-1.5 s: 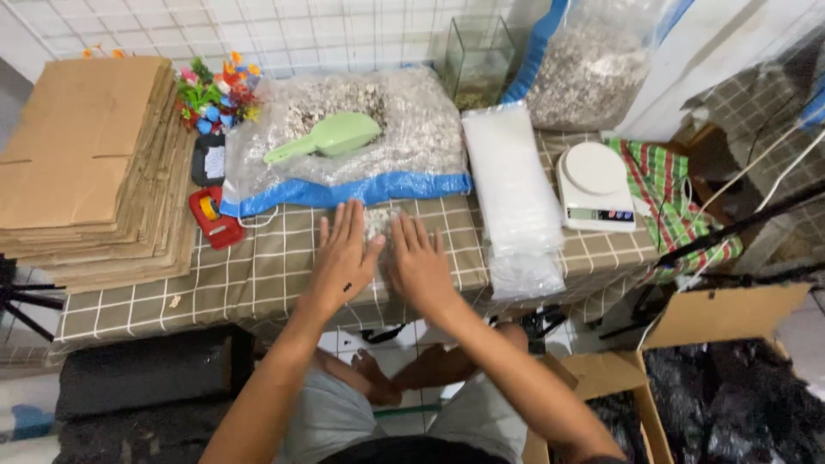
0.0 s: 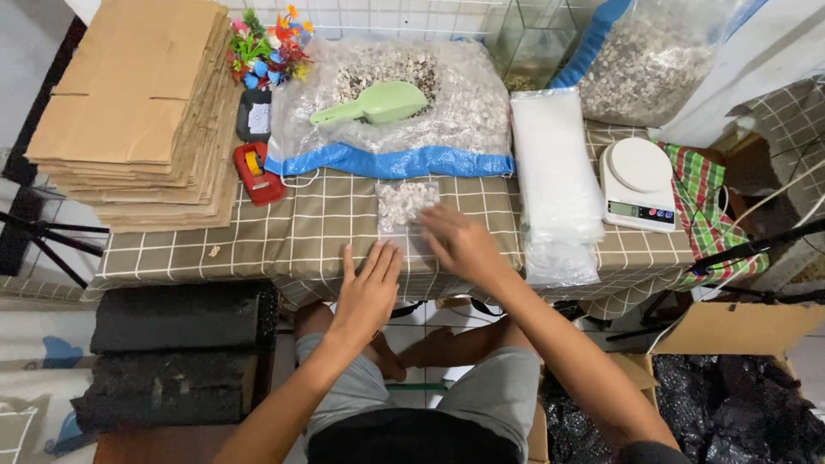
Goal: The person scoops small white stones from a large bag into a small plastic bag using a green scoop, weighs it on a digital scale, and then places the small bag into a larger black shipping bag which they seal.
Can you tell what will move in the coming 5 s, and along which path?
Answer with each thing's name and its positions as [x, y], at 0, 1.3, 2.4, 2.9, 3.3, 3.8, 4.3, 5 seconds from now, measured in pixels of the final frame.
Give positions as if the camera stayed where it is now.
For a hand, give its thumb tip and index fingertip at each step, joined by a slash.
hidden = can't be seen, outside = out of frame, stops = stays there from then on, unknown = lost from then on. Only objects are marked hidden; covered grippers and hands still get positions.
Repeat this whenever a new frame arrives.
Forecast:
small clear bag of white stones: [406, 210] [409, 222] [411, 221] [413, 221] [413, 215] [412, 205] [416, 197] [416, 209]
left hand: [395, 284]/[401, 252] [381, 223]/[389, 203] [383, 219]/[391, 218] [377, 250]/[382, 231] [381, 233]/[378, 224] [394, 224]/[390, 202] [393, 190]/[388, 190] [406, 212]/[405, 173]
right hand: [425, 242]/[414, 220] [438, 216]/[431, 203] [435, 213]/[432, 211] [450, 249]/[439, 226] [443, 244]/[435, 221] [442, 200]/[437, 203] [447, 176]/[442, 193] [420, 206]/[420, 171]

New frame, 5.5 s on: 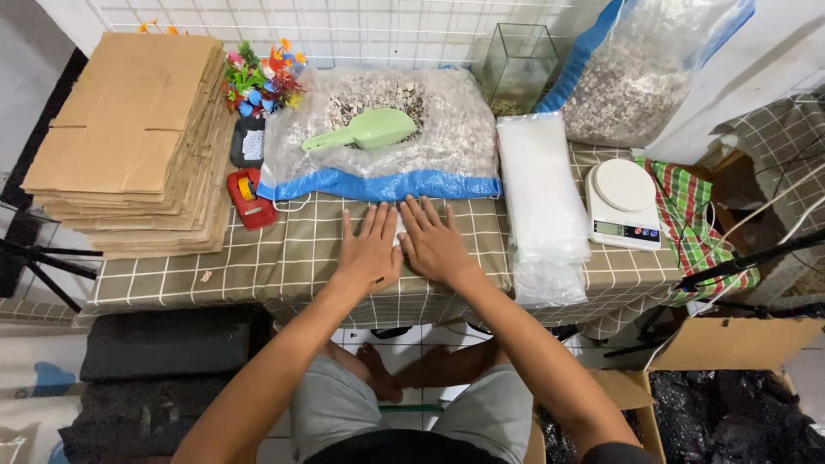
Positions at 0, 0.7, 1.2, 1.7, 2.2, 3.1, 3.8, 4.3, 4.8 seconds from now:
small clear bag of white stones: [400, 226] [406, 232] [409, 232] [395, 227] [395, 228] [406, 251] stops
left hand: [397, 252]/[394, 213] [422, 265]/[408, 216] [409, 271]/[405, 215] [318, 232]/[286, 167] [167, 193]/[146, 175] [473, 292]/[491, 288] [543, 383]/[515, 376] [561, 433]/[548, 422] [560, 438]/[548, 429]
right hand: [401, 238]/[401, 207] [450, 224]/[441, 198] [403, 258]/[416, 224] [365, 248]/[365, 212] [366, 252]/[364, 217] [547, 395]/[539, 384] [587, 425]/[597, 421] [607, 444]/[602, 447] [602, 432]/[606, 443]

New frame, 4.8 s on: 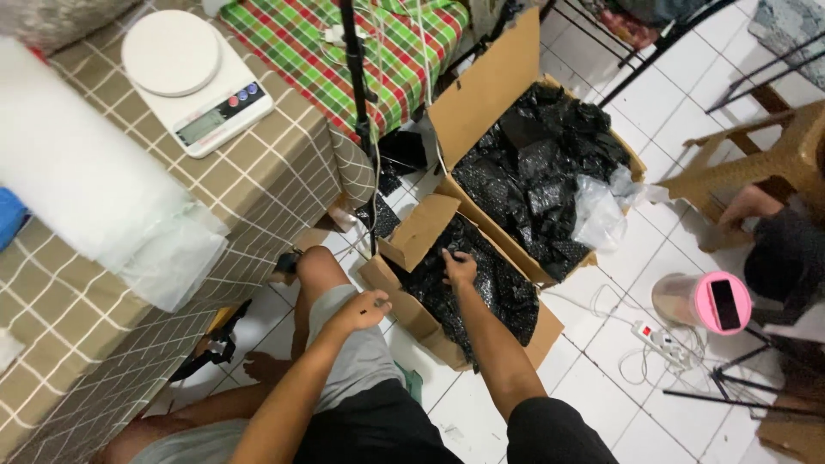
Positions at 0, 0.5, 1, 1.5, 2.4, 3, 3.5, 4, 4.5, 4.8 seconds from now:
black plastic bag: hidden hidden hidden [438, 224] [248, 300] [192, 308] [60, 337] outside outside outside
left hand: [392, 302]/[387, 297] [396, 302]/[389, 293] [398, 306]/[392, 298] [392, 276]/[384, 253] [244, 311]/[242, 339] [165, 307]/[166, 291] [21, 371]/[45, 317] outside outside outside
right hand: [440, 249]/[451, 251] [394, 246]/[414, 222] [437, 234]/[424, 213] [456, 206]/[453, 202] [453, 271]/[462, 268] [439, 239]/[459, 236] [189, 371]/[200, 308] outside outside outside

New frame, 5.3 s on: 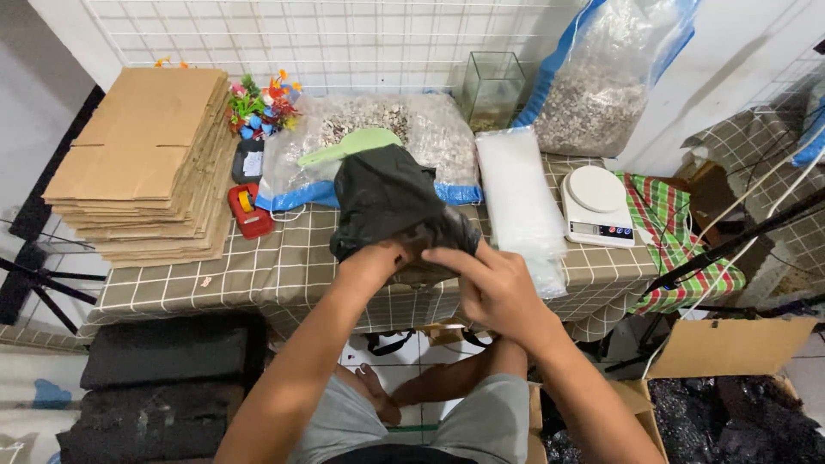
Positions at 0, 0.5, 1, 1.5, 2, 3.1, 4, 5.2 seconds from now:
small clear bag of white stones: [389, 241] [389, 241] [389, 241] [389, 241] [391, 238] [355, 223] [414, 200] hidden
black plastic bag: [393, 209] [416, 214] [417, 202] [493, 163] [546, 193] [461, 210] [427, 223] [424, 234]
left hand: [411, 254]/[404, 259] [429, 253]/[418, 253] [425, 250]/[443, 224] [365, 209]/[380, 196] [395, 247]/[381, 231] [352, 218]/[352, 214] [411, 209]/[407, 199] [430, 238]/[426, 232]
right hand: [474, 268]/[434, 259] [451, 287]/[399, 277] [500, 230]/[461, 195] [550, 179]/[519, 128] [565, 181]/[554, 150] [483, 184]/[458, 167] [480, 154]/[451, 145] [460, 219]/[446, 182]

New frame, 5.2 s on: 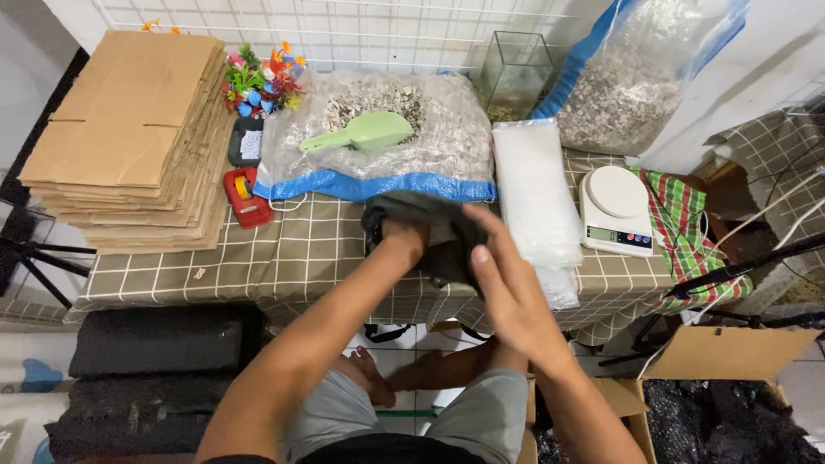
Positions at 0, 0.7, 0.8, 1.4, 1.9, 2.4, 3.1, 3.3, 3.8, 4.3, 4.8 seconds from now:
black plastic bag: [432, 235] [432, 197] [431, 183] [410, 197] [395, 184] [402, 195] [400, 195] [398, 207] [381, 199] [384, 210] [387, 227]
left hand: [435, 233]/[432, 226] [351, 187]/[348, 179] [339, 152]/[342, 138] [350, 214]/[310, 167] [369, 224]/[333, 189] [380, 234]/[382, 205] [390, 223]/[357, 189] [383, 218]/[375, 209] [365, 219]/[363, 192] [376, 206]/[369, 167] [378, 196]/[372, 220]
right hand: [482, 244]/[467, 197] [516, 147]/[498, 126] [526, 136]/[506, 114] [474, 188]/[521, 145] [404, 220]/[434, 184] [392, 254]/[397, 219] [406, 209]/[436, 177] [405, 210]/[412, 201] [373, 224]/[382, 210] [383, 212]/[388, 221] [389, 204]/[398, 189]

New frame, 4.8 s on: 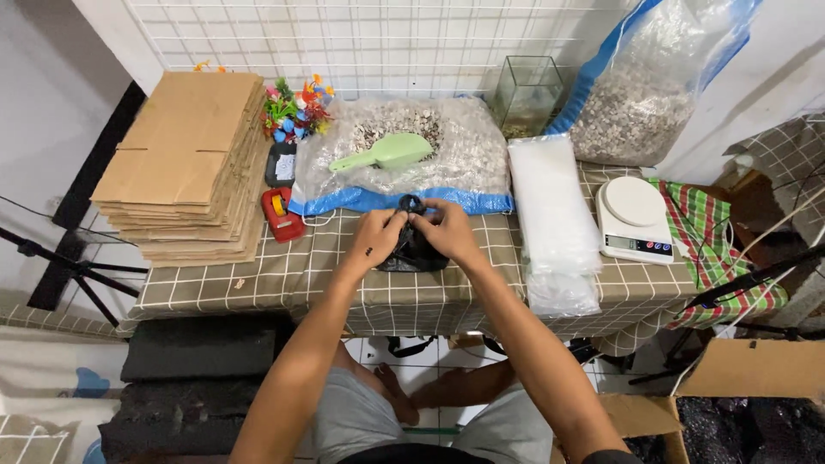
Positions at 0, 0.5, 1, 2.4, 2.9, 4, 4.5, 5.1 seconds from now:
left hand: [402, 209]/[397, 231] [414, 243]/[412, 223] [413, 215]/[411, 231] [396, 243]/[403, 228] [406, 246]/[400, 218] [388, 261]/[390, 213] [393, 257]/[397, 228] [391, 230]/[388, 238]
right hand: [412, 217]/[420, 203] [415, 211]/[415, 201] [412, 257]/[410, 211] [399, 254]/[401, 222] [409, 250]/[405, 221] [426, 259]/[417, 220] [423, 267]/[408, 232] [425, 201]/[429, 208]

